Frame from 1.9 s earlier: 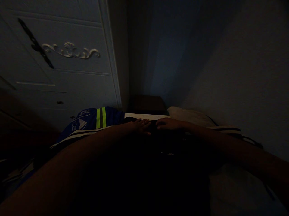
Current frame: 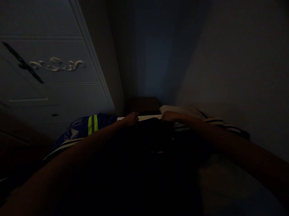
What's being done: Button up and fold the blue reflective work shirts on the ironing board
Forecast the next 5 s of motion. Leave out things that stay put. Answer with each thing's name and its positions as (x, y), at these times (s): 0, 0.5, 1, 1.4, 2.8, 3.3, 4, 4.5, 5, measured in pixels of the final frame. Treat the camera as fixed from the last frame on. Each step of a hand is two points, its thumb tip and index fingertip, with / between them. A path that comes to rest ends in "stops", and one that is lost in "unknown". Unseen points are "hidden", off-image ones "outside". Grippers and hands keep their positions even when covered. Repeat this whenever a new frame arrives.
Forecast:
black jacket with white sleeve stripes: (138, 167) (138, 167) (138, 168) (139, 168) (137, 172) (136, 173) (138, 172) (136, 176) (137, 180)
left hand: (137, 119)/(139, 116) (124, 125)/(122, 126) (118, 124)/(120, 124) (122, 131)/(124, 125) (118, 124)/(116, 123) (118, 109)/(118, 106) (131, 120)/(129, 113) (137, 148)/(134, 139) (144, 163)/(136, 150)

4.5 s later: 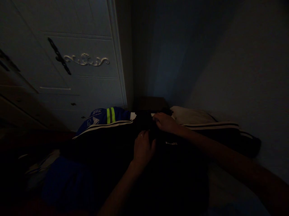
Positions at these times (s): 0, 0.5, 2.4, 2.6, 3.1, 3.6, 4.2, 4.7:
black jacket with white sleeve stripes: (151, 163) (151, 167) (152, 159) (152, 157) (153, 158) (153, 159) stops
left hand: (154, 140)/(150, 132) (158, 153)/(150, 142) (138, 118)/(141, 111) (141, 117)/(139, 112) (141, 111)/(139, 113) (140, 114)/(139, 112) (141, 110)/(141, 112) (147, 106)/(143, 112)
right hand: (157, 123)/(153, 122) (153, 141)/(153, 140) unknown

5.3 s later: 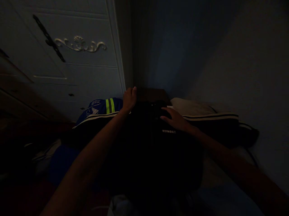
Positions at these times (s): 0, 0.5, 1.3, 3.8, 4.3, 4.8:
black jacket with white sleeve stripes: (150, 150) (153, 163) (152, 160) outside (150, 182) (149, 163)
left hand: (135, 88)/(136, 93) (135, 175)/(136, 170) outside outside unknown
right hand: (160, 117)/(159, 109) (171, 174)/(168, 164) outside outside (176, 197)/(174, 170) (157, 123)/(158, 117)

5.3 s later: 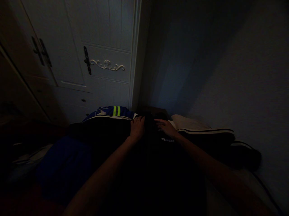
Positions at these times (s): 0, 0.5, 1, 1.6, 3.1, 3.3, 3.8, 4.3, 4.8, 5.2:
black jacket with white sleeve stripes: (149, 161) (148, 156) (144, 157) (143, 160) (141, 162) (141, 161) (141, 160) (141, 157) (144, 155) (147, 151)
left hand: (143, 125)/(144, 117) (143, 123)/(140, 124) (143, 119)/(140, 122) (144, 130)/(145, 125) (137, 125)/(140, 124) (137, 125)/(140, 124) (136, 125)/(139, 124) (136, 124)/(139, 123) (136, 118)/(137, 116) (149, 112)/(151, 109)
right hand: (158, 125)/(154, 120) (152, 127)/(148, 129) (150, 126)/(147, 126) (149, 128)/(145, 126) (146, 131)/(144, 131) (146, 130)/(145, 130) (145, 128)/(144, 128) (146, 122)/(144, 117) (151, 116)/(151, 116) (156, 112)/(155, 112)

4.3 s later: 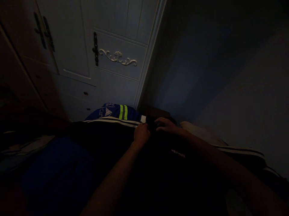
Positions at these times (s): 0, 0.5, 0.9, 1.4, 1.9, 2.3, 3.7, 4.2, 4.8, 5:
black jacket with white sleeve stripes: (150, 169) (153, 167) (157, 163) stops
left hand: (146, 129)/(148, 128) (147, 123)/(148, 120) (160, 116)/(162, 113) (164, 117)/(167, 115) (165, 118)/(170, 116) (165, 118)/(170, 117) (164, 116)/(169, 113) (169, 117)/(170, 118) stops
right hand: (157, 128)/(154, 122) (162, 121)/(161, 121) (170, 119)/(168, 119) (172, 119)/(168, 119) (173, 119)/(170, 120) (173, 120)/(170, 120) (175, 120)/(171, 120) (175, 118)/(172, 119) (174, 120)/(171, 117) (174, 120)/(170, 117)

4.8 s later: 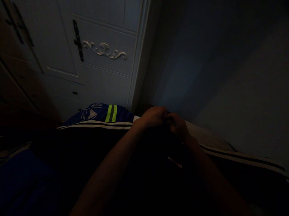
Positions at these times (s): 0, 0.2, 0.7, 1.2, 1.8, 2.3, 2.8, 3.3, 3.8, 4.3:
black jacket with white sleeve stripes: (148, 175) (149, 175) (148, 176) (149, 176) (148, 175) (148, 174) (148, 175) (148, 179) (146, 187) outside
left hand: (163, 119)/(164, 118) (162, 120)/(165, 119) (162, 120)/(164, 120) (155, 118)/(156, 116) (143, 119)/(147, 119) (140, 104)/(144, 108) (140, 101)/(141, 104) (157, 129)/(155, 122) (157, 138)/(152, 130) outside
right hand: (169, 122)/(165, 119) (169, 122)/(164, 118) (169, 122)/(166, 120) (165, 118)/(165, 113) (170, 117)/(167, 117) (175, 116)/(172, 119) (166, 116)/(166, 119) (158, 127)/(158, 121) (158, 129)/(159, 122) (163, 138)/(160, 131)

